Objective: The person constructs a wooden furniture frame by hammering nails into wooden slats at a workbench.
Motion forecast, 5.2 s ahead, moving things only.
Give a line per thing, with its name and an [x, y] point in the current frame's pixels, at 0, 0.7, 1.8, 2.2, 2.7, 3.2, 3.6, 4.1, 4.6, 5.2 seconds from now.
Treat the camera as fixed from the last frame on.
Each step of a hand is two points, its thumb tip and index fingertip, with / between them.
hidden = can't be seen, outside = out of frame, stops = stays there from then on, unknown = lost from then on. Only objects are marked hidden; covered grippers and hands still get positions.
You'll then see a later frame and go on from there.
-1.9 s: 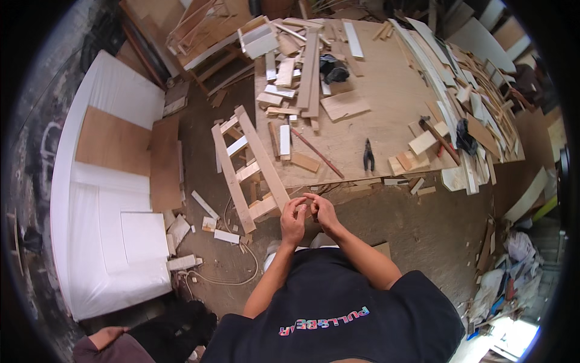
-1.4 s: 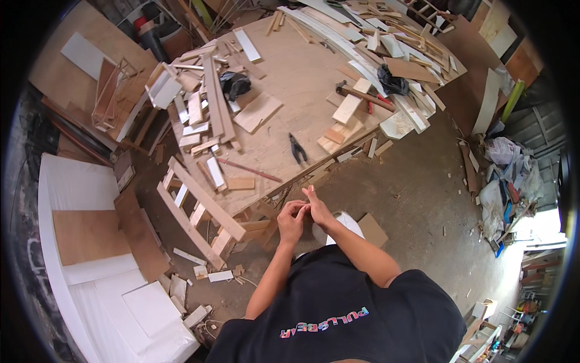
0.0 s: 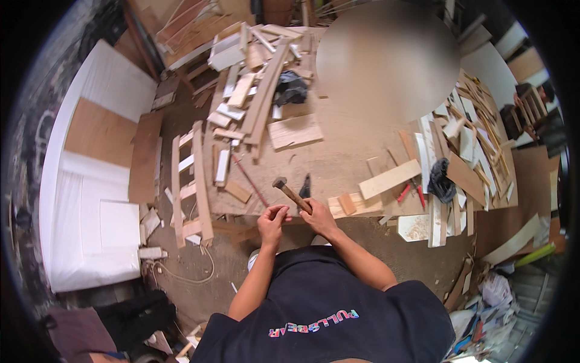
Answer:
claw hammer with wooden handle: [296, 198] [210, 196] [226, 200] stops
left hand: [284, 208]/[284, 206] [183, 211]/[183, 210] [193, 224]/[194, 223] [198, 194]/[198, 191] [204, 187]/[205, 184] [207, 187]/[209, 183] [203, 181]/[204, 178] [205, 186]/[204, 177] [207, 186]/[206, 184] [211, 189]/[208, 186]
right hand: [301, 211]/[304, 204] [209, 212]/[220, 200] [224, 217]/[236, 210] stops

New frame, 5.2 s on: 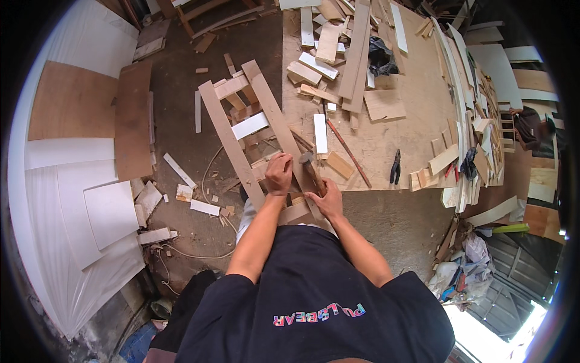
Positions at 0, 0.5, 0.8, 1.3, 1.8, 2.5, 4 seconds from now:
claw hammer with wooden handle: [314, 175] [308, 173] [308, 176] [309, 174] [316, 171] [314, 170] [301, 179]
left hand: [290, 159]/[290, 156] [291, 159]/[286, 154] [291, 158]/[286, 155] [291, 158]/[286, 155] [290, 157]/[284, 154] [248, 153]/[243, 152] [250, 155]/[243, 155]
right hand: [308, 191]/[320, 180] [312, 187]/[314, 182] [312, 190]/[315, 183] [311, 188]/[314, 183] [307, 186]/[316, 182] [307, 182]/[317, 174] [292, 193]/[301, 190]

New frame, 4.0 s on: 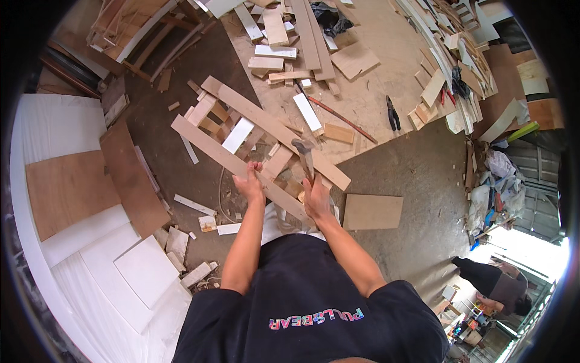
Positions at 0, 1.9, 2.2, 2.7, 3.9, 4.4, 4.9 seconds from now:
claw hammer with wooden handle: [307, 163] [303, 160] [306, 159] [305, 156] [308, 156] [310, 153] [309, 151]

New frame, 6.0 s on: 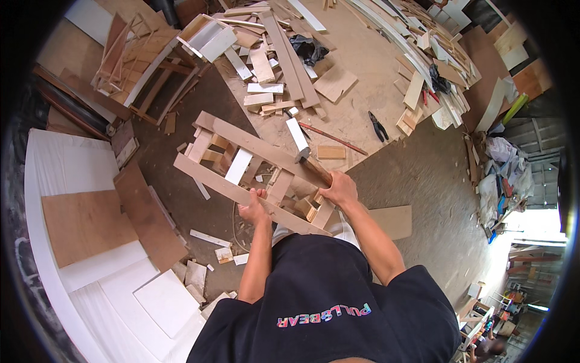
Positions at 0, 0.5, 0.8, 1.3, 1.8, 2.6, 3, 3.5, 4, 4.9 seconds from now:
claw hammer with wooden handle: [316, 170] [311, 191] [321, 225] [361, 243] [407, 195] [436, 79] [419, 76] [395, 85] [404, 79] [416, 74]
slatted wooden rack frame: [258, 176] [250, 193] [253, 232] [290, 278] [398, 186] [420, 24] [405, 25] [372, 27] [369, 27] [373, 45]
left hand: [252, 188]/[249, 190] [243, 204]/[235, 205] [247, 247]/[240, 250] [296, 311]/[277, 311] [414, 267]/[394, 268] [429, 41]/[420, 33] [408, 32]/[401, 34] [364, 56]/[354, 51] [378, 72]/[354, 75] [413, 90]/[402, 91]
right hand: [321, 188]/[328, 175] [316, 212]/[324, 202] [320, 247]/[328, 231] [358, 273]/[362, 252] [394, 237]/[396, 205] [424, 91]/[429, 89] [410, 84]/[413, 82] [393, 96]/[396, 97] [408, 85]/[402, 87] [426, 77]/[417, 77]

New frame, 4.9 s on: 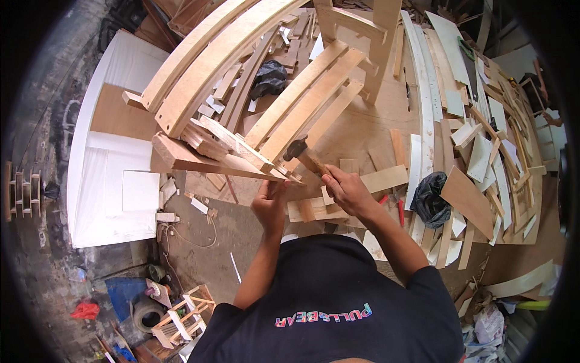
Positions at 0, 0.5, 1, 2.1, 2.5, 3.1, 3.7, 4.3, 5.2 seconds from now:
slatted wooden rack frame: [258, 104] [256, 104] [256, 107] [256, 106] [257, 107] [258, 104] [257, 103] [257, 95] [260, 91]
left hand: [286, 181]/[277, 174] [285, 183]/[279, 179] [284, 186]/[277, 182] [261, 170]/[270, 162] [267, 165]/[277, 156] [266, 168]/[275, 157] [247, 174]/[249, 161] [229, 183]/[198, 154] [224, 181]/[222, 167]
right hand: [324, 177]/[321, 171] [327, 171]/[325, 177] [330, 169]/[327, 177] [320, 179]/[312, 154] [319, 183]/[313, 156] [320, 179]/[316, 154] [326, 175]/[323, 147] [319, 181]/[313, 157] [319, 180]/[314, 155]

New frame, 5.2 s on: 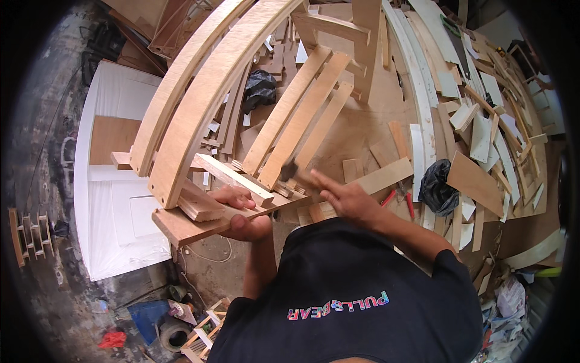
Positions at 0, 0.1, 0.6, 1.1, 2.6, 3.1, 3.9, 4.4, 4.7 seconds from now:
claw hammer with wooden handle: [308, 180] [310, 181] [310, 185] [311, 187] [312, 192] [324, 184] [319, 184] [313, 189] [314, 187]
slatted wooden rack frame: [251, 118] [249, 119] [250, 123] [248, 125] [245, 133] [243, 130] [254, 121] [253, 120] [247, 120]
left hand: [231, 217]/[227, 200] [231, 218]/[224, 199] [230, 221]/[220, 199] [230, 225]/[214, 201] [226, 232]/[214, 205] [246, 210]/[242, 203] [277, 190]/[274, 177] [281, 191]/[282, 186] [282, 194]/[280, 186]
right hand: [324, 191]/[316, 167] [323, 192]/[315, 169] [323, 197]/[315, 173] [323, 198]/[317, 174] [323, 204]/[318, 183] [331, 198]/[330, 181] [326, 191]/[324, 194] [323, 193]/[319, 197] [323, 194]/[319, 195]

